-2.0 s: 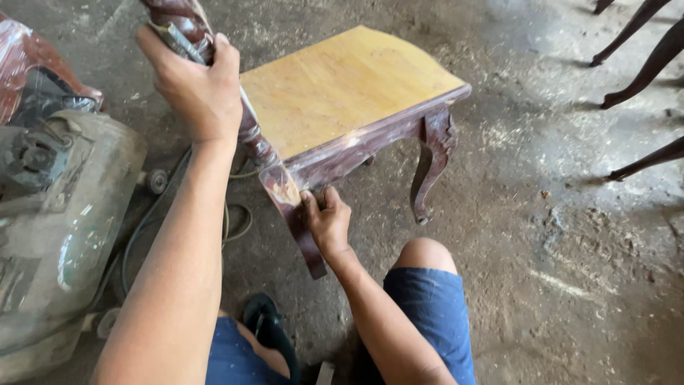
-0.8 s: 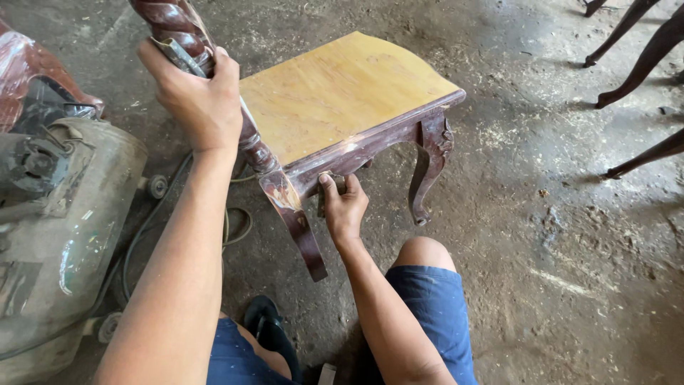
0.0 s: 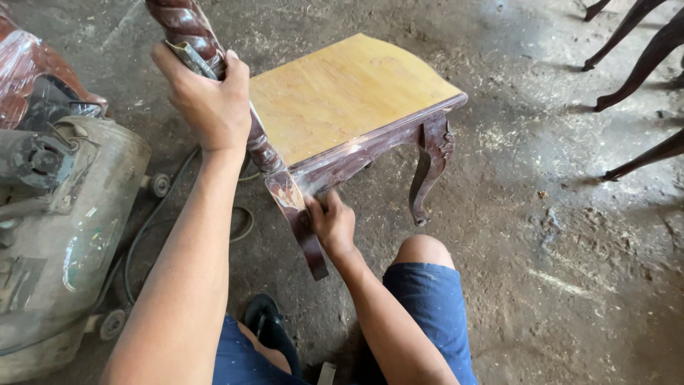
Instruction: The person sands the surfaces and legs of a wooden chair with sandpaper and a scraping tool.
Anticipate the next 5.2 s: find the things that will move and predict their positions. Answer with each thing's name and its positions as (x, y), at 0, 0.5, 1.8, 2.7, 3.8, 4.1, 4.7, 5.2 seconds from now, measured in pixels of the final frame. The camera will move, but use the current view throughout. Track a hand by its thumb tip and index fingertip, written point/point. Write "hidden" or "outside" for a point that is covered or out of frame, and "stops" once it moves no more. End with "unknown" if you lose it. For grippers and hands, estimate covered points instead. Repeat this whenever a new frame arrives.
folded sandpaper: (320, 200) (321, 196) (324, 199) (323, 199) (342, 218) (334, 177) (328, 175) (310, 177)
metal scraping tool: (193, 60) (191, 57) (193, 52) (194, 62) (194, 75) stops
left hand: (228, 57)/(179, 41) (228, 55)/(176, 38) (230, 58)/(182, 37) (229, 60)/(180, 39) (227, 67)/(182, 52) stops
right hand: (310, 195)/(322, 201) (306, 190)/(319, 195) (309, 187)/(321, 193) (310, 188)/(322, 192) (337, 208)/(343, 210) (319, 173)/(323, 180) (307, 169)/(313, 177) (300, 173)/(314, 182)

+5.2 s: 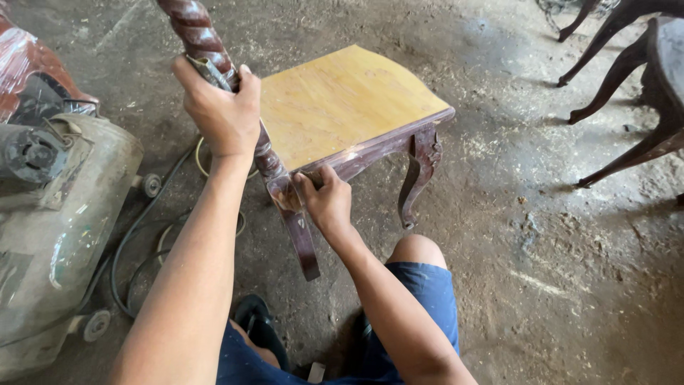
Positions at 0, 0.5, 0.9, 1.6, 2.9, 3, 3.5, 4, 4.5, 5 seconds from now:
wooden chair with yellow seat: (320, 130) (319, 125) (316, 126) (309, 138) (303, 143) (305, 146) (306, 149) (295, 151) (299, 147) (301, 147)
folded sandpaper: (311, 179) (380, 146) (331, 201) (382, 218) (346, 161) (340, 165) (375, 153) (355, 166) (358, 161) (329, 169)
metal scraping tool: (211, 73) (210, 75) (210, 75) (181, 65) (209, 67) (214, 71) (213, 75) (219, 74) (222, 72) (225, 73)
left hand: (242, 68)/(204, 54) (243, 69)/(204, 56) (241, 68)/(199, 55) (214, 79)/(190, 53) (234, 73)/(205, 55) (236, 74)/(208, 56) (233, 76)/(212, 66) (238, 72)/(221, 72) (238, 70)/(225, 83) (242, 71)/(224, 75)
right hand: (302, 174)/(315, 183) (366, 137)/(369, 145) (317, 205)/(331, 212) (374, 218)/(378, 209) (355, 169)/(354, 162) (349, 173)/(346, 165) (374, 160)/(369, 131) (355, 165)/(350, 162) (348, 167)/(349, 161) (328, 169)/(328, 166)

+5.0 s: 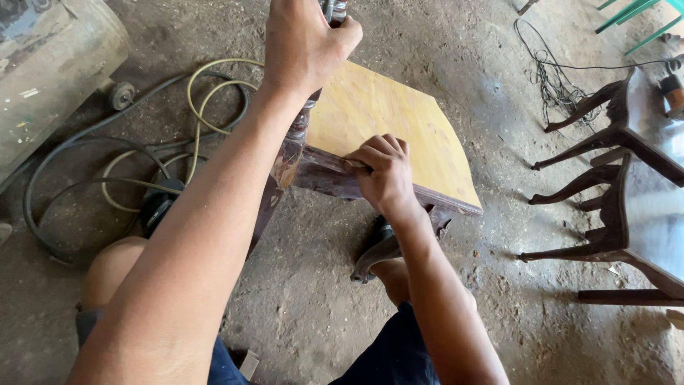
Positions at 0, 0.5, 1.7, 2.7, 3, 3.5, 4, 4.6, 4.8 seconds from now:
folded sandpaper: (356, 165) (353, 166) (362, 181) (336, 179) (326, 173) (305, 168) (420, 184) (391, 171) (390, 174)
left hand: (345, 19)/(325, 11) (341, 20)/(328, 8) (337, 24)/(323, 16) (342, 21)/outside (340, 24)/outside (341, 24)/outside (340, 24)/(326, 2) (338, 24)/(326, 15) (339, 23)/(325, 14)
right hand: (355, 164)/(357, 162) (355, 166)/(356, 163) (376, 178)/(368, 165) (348, 173)/(337, 160) (331, 169)/(325, 156) (321, 167)/(311, 153) (409, 182)/(413, 178) (377, 176)/(383, 169) (379, 176)/(384, 169)

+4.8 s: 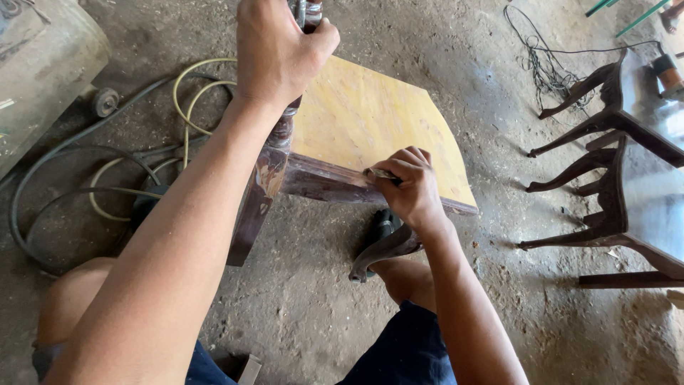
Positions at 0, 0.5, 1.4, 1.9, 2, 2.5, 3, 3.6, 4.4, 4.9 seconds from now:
folded sandpaper: (382, 174) (385, 171) (375, 167) (383, 172) (387, 172) (372, 164) (370, 173) (410, 144) stops
metal scraping tool: (299, 12) (300, 11) (301, 13) (301, 8) (305, 7) (307, 8) (304, 4) (191, 121) (127, 221) (259, 126)
left hand: (319, 23)/(303, 14) (317, 18)/(299, 23) (319, 16)/(301, 28) (320, 19)/(301, 24) (320, 16)/(301, 21) (324, 14)/(305, 17) (325, 13)/(305, 15) (214, 127)/(212, 133) (152, 220)/(144, 244) (281, 108)/(289, 107)
right hand: (370, 177)/(374, 170) (368, 173)/(375, 167) (367, 169)/(373, 166) (370, 173)/(377, 169) (371, 171)/(377, 168) (363, 169)/(369, 165) (373, 171)/(376, 168) (408, 148)/(417, 149) (407, 148)/(417, 147) (412, 151)/(421, 151)

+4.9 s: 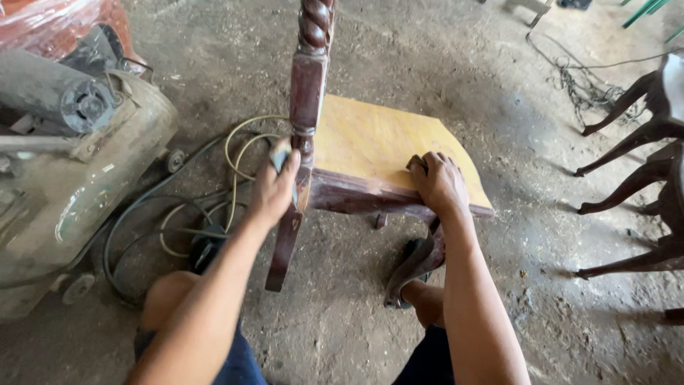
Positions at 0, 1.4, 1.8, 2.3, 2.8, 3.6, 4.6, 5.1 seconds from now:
folded sandpaper: (416, 163) (337, 179) hidden hidden hidden (395, 213) (359, 222) (386, 228)
metal scraping tool: (281, 160) (294, 131) (300, 132) (307, 135) (308, 135) (293, 129) (288, 129) (285, 129)
left hand: (296, 144)/(303, 143) (314, 132)/(307, 118) (315, 135)/(304, 111) (323, 140)/(318, 125) (322, 139)/(316, 119) (309, 131)/(303, 115) (306, 130)/(299, 122) (305, 130)/(299, 123)
right hand: (415, 166)/(424, 166) (338, 179)/(343, 171) (428, 190)/(436, 189) (428, 183)/(433, 180) (436, 182)/(440, 179) (386, 211)/(386, 209) (354, 230)/(365, 210) (378, 229)/(392, 228)

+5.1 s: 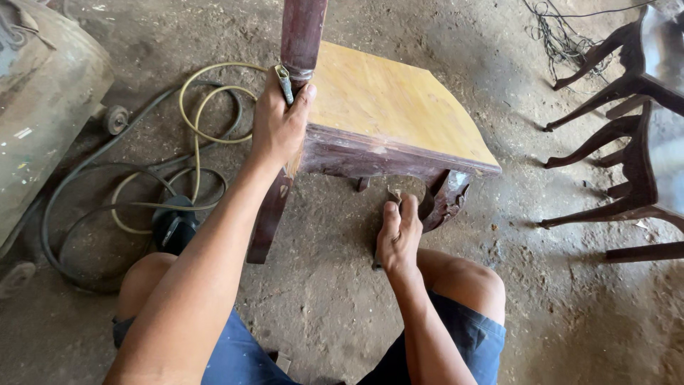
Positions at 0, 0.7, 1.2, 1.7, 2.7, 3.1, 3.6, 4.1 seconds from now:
wooden chair with yellow seat: (358, 118) (353, 116) (349, 115) (353, 110) (362, 115) (374, 116) (370, 117) (374, 126)
folded sandpaper: (394, 198) (324, 172) (350, 176) (393, 174) (494, 163) (466, 137) (453, 135) (398, 213)
metal scraping tool: (284, 84) (289, 76) (284, 76) (275, 74) (282, 91) (282, 112) (278, 133) (280, 133)
left hand: (309, 87)/(300, 77) (308, 80)/(300, 67) (303, 77)/(295, 66) (299, 76)/(293, 67) (317, 101)/(301, 88) (322, 128)/(313, 114) (318, 131)/(306, 126) (317, 132)/(309, 128)
right hand: (387, 200)/(399, 198) (330, 183)/(321, 171) (347, 185)/(332, 180) (386, 177)/(379, 165) (481, 164)/(485, 171) (467, 131)/(473, 153) (445, 135)/(468, 143) (403, 210)/(390, 207)

